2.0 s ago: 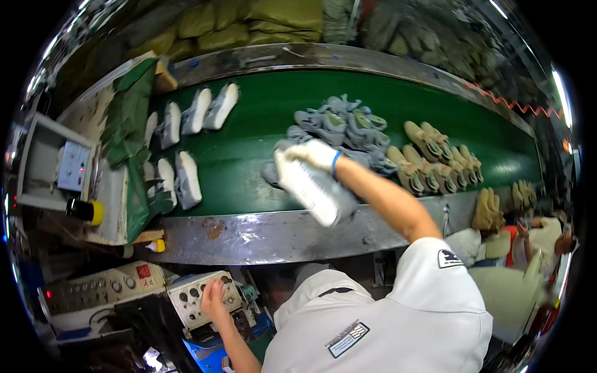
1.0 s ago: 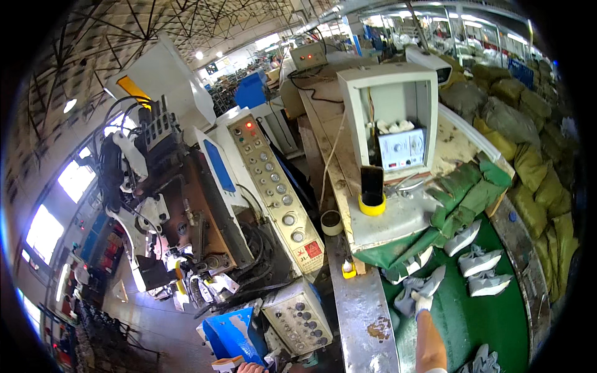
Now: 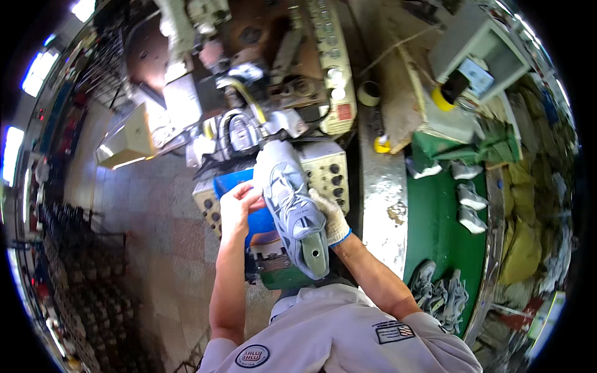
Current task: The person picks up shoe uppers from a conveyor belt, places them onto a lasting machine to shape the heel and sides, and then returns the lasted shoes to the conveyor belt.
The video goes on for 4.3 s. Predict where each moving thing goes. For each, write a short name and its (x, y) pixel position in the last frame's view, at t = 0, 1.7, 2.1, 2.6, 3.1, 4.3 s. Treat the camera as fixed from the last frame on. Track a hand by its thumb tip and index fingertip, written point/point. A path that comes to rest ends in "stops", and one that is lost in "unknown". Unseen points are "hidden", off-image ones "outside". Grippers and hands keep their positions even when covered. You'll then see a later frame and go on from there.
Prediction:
grey sneaker on last: (291, 207) (248, 166) (246, 169) (223, 166) hidden (251, 219)
grey sneaker on last: (472, 220) (472, 220) (472, 220) (472, 220) (470, 219) (272, 196)
left hand: (257, 190)/(256, 181) (233, 167)/(250, 166) (209, 179)/(221, 173) (238, 175)/(223, 175) (250, 164)/(233, 164) (241, 179)/(242, 173)
right hand: (312, 192)/(300, 188) (264, 146)/(258, 156) (326, 162)/(309, 161) (439, 238)/(435, 239) (464, 209)/(463, 230) (293, 180)/(281, 172)

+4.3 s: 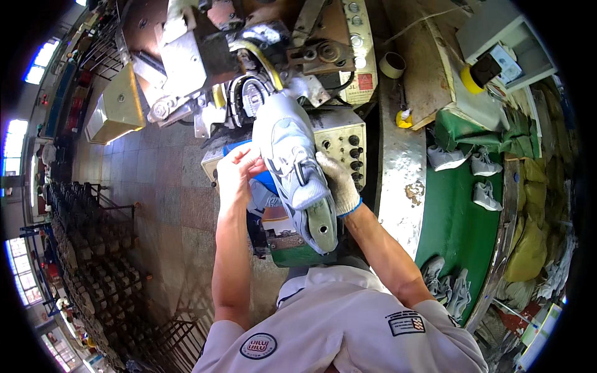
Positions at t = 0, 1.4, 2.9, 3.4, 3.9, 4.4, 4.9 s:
grey sneaker on last: (266, 198) hidden (229, 244) (423, 237) (438, 256) stops
grey sneaker on last: (294, 173) (268, 144) (263, 170) (259, 162) (220, 178) (282, 201) (282, 201)
grey sneaker on last: (448, 157) (448, 157) (448, 157) (448, 157) (445, 163) (430, 198) (301, 179)
left hand: (258, 151)/(259, 145) (253, 148)/(266, 144) (218, 262)/(220, 239) (264, 168)/(231, 158) (228, 209)/(225, 203) (294, 177)/(288, 170) (265, 162)/(264, 157)
right hand: (318, 156)/(304, 146) (288, 129)/(279, 134) (320, 223)/(312, 185) (442, 214)/(439, 210) (432, 156)/(440, 177) (434, 209)/(420, 192) (324, 166)/(314, 159)

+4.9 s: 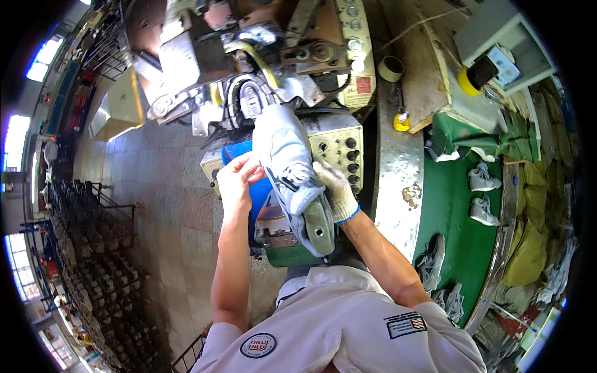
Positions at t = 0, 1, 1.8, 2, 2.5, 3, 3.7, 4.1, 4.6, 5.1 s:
grey sneaker on last: (276, 201) (276, 201) (276, 201) (275, 207) (228, 246) (395, 234) (443, 277) stops
grey sneaker on last: (292, 177) (257, 141) (266, 152) (266, 152) (266, 152) (266, 152) (263, 165) (262, 195) stops
grey sneaker on last: (482, 211) (482, 211) (482, 211) (482, 211) (482, 211) (482, 211) (482, 211) (478, 219) (425, 209) (289, 174)
left hand: (257, 159)/(256, 154) (254, 149)/(261, 142) (284, 228)/(269, 208) (285, 226)/(270, 206) (222, 262)/(220, 250) (238, 187)/(224, 174) (242, 176)/(234, 168) (222, 213)/(217, 210) (381, 166)/(378, 158) (251, 153)/(248, 145)
right hand: (317, 165)/(307, 158) (279, 129)/(272, 130) (383, 189)/(372, 179) (384, 191)/(379, 184) (338, 207)/(332, 189) (408, 201)/(395, 193) (468, 229)/(465, 239) (475, 215)/(473, 217) (428, 209)/(418, 199) (309, 157)/(298, 149)

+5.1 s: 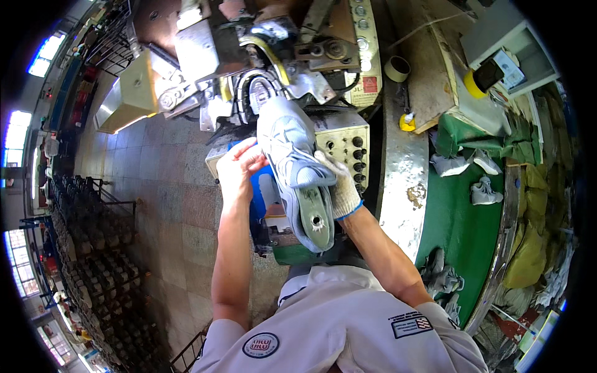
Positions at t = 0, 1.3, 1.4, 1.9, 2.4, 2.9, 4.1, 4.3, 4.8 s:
grey sneaker on last: (268, 189) hidden hidden (279, 193) (233, 234) (426, 243) (432, 260) stops
grey sneaker on last: (297, 173) (261, 136) (265, 136) (264, 149) (264, 149) (264, 149) hidden hidden hidden
grey sneaker on last: (451, 165) (451, 165) (451, 165) (451, 165) (451, 165) (451, 165) (437, 186) (400, 202) (290, 168)
left hand: (258, 149)/(255, 141) (249, 139)/(267, 137) (251, 149)/(260, 146) (290, 206)/(275, 199) (222, 243)/(219, 228) (234, 167)/(216, 160) (238, 192)/(235, 188) (313, 166)/(306, 154) (252, 153)/(249, 141)
right hand: (318, 155)/(306, 147) (287, 123)/(281, 128) (298, 127)/(294, 124) (379, 183)/(377, 174) (334, 200)/(324, 178) (444, 225)/(440, 220) (448, 207)/(436, 193) (426, 200)/(405, 184) (312, 149)/(303, 140)

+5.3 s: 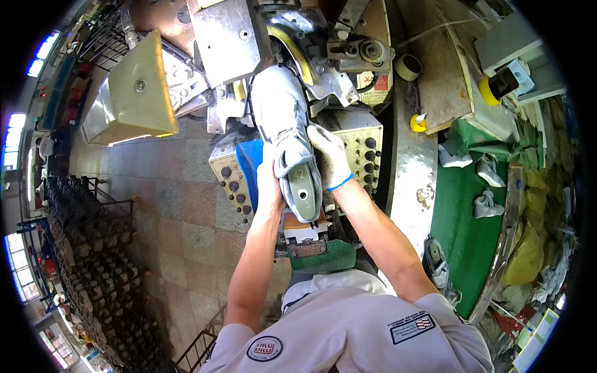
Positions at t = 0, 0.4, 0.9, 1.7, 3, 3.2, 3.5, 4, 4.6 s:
grey sneaker on last: hidden hidden hidden (285, 209) (440, 291) (454, 262) stops
grey sneaker on last: (287, 145) (285, 144) (293, 143) (301, 135) (249, 142) (284, 172) (296, 203) hidden hidden
grey sneaker on last: (487, 204) (487, 204) (487, 204) (487, 204) (487, 204) (487, 204) (485, 216) (476, 228) (342, 190)
left hand: (273, 150)/(282, 141) (261, 138)/(281, 140) (267, 142)/(286, 138) (290, 220)/(278, 202) (267, 153)/(253, 149) (267, 180)/(255, 177) (258, 213)/(251, 212) (361, 170)/(357, 156) (296, 167)/(290, 155)
right hand: (312, 128)/(300, 123) (309, 130)/(299, 120) (309, 128)/(300, 133) (397, 190)/(387, 179) (452, 275)/(452, 280) (465, 240)/(464, 247) (480, 210)/(476, 221) (466, 237)/(459, 219) (359, 172)/(343, 161)

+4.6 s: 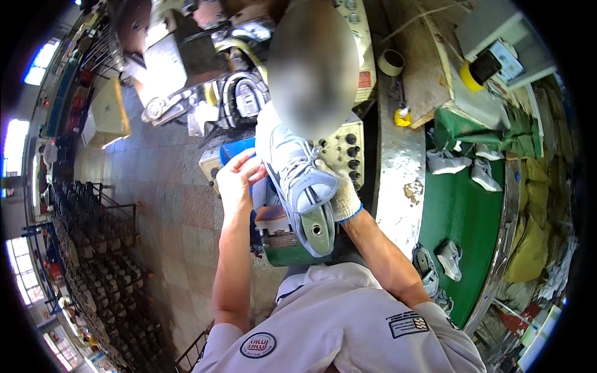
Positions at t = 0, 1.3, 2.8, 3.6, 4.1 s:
grey sneaker on last: (297, 179) (254, 139) (246, 168) (213, 162) hidden
grey sneaker on last: (448, 162) (448, 162) (448, 162) (443, 164) (432, 186)
left hand: (258, 160)/(255, 151) (241, 141)/(259, 135) (216, 185)/(205, 179) (200, 189)/(191, 189) (267, 183)/(262, 178)
right hand: (318, 162)/(306, 154) (276, 124)/(271, 128) (425, 208)/(419, 209) (439, 166)/(437, 178) (439, 197)/(424, 183)

